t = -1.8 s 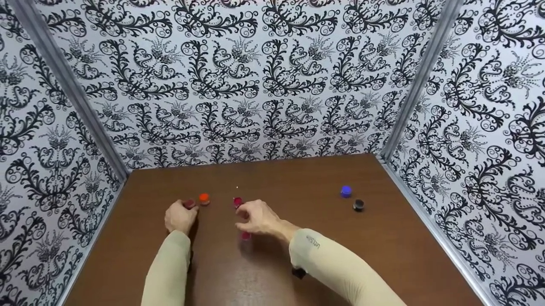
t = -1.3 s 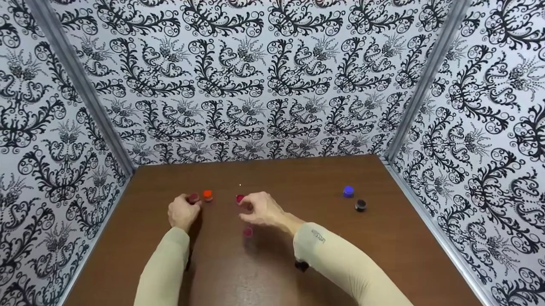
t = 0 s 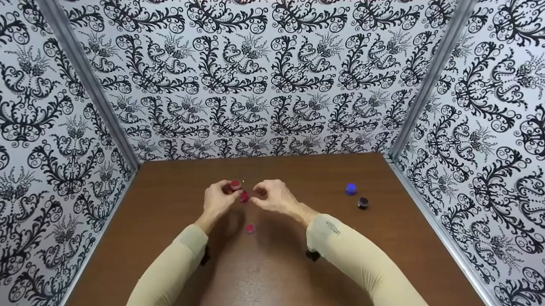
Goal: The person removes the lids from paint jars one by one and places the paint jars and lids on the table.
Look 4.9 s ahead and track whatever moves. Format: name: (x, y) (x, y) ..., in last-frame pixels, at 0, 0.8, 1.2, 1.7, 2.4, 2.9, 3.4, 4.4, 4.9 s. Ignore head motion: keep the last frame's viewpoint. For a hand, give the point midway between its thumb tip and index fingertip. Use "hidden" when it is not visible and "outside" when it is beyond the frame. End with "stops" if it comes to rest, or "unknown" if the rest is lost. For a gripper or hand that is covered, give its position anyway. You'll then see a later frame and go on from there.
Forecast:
dark red paint jar: (235, 187) (255, 194) (265, 198) (267, 196) (270, 197) stops
dark red jar lid: (235, 184) (256, 190) (265, 195) (268, 193) (273, 194) stops
left hand: (241, 190) (261, 197) (269, 202) (272, 202) (279, 201) stops
right hand: (254, 198) (261, 196) (264, 199) (267, 198) (271, 199) stops

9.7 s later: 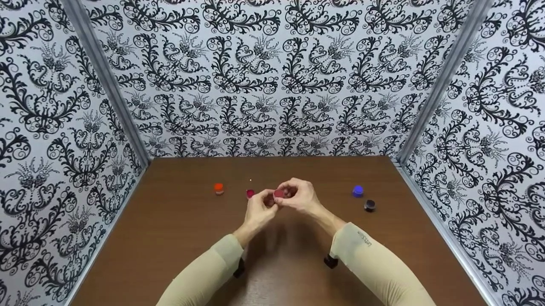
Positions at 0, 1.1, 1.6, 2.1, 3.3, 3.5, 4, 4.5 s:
dark red jar lid: (279, 194) (278, 192) (278, 194) (278, 192) (280, 207) (278, 210) (276, 217) (274, 220)
left hand: (281, 202) (281, 200) (280, 200) (278, 199) (275, 196) (273, 195) stops
right hand: (278, 198) (277, 197) (278, 197) (278, 195) (279, 212) (278, 215) (275, 221) (275, 226)

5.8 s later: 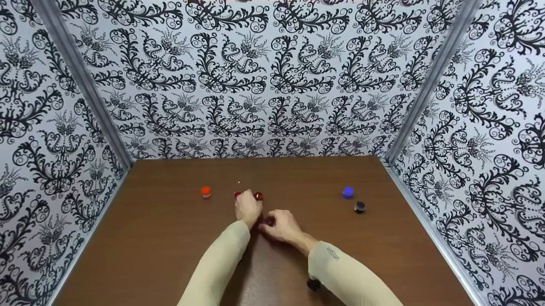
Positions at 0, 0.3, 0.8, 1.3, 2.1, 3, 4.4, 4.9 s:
left hand: (258, 202) (259, 203) (255, 207) (235, 204) (213, 202) (202, 195) (207, 195) (209, 194)
right hand: (265, 228) (269, 220) (269, 211) (265, 209) (257, 208) (249, 213) stops

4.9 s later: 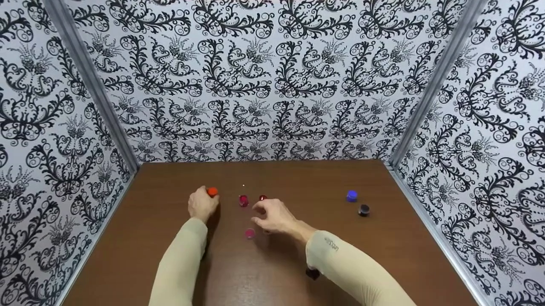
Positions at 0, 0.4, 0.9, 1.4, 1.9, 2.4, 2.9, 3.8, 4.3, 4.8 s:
paint jar with orange lid: (212, 192) (215, 192) (226, 195) (238, 198) (249, 203) (258, 205) (264, 206) stops
left hand: (214, 197) (218, 196) (230, 198) (243, 203) (254, 207) (261, 211) (266, 212) (271, 212) stops
right hand: (254, 218) (257, 214) (263, 209) (269, 203) (264, 205) (262, 208) (262, 208) (264, 209) (266, 207) (269, 207)

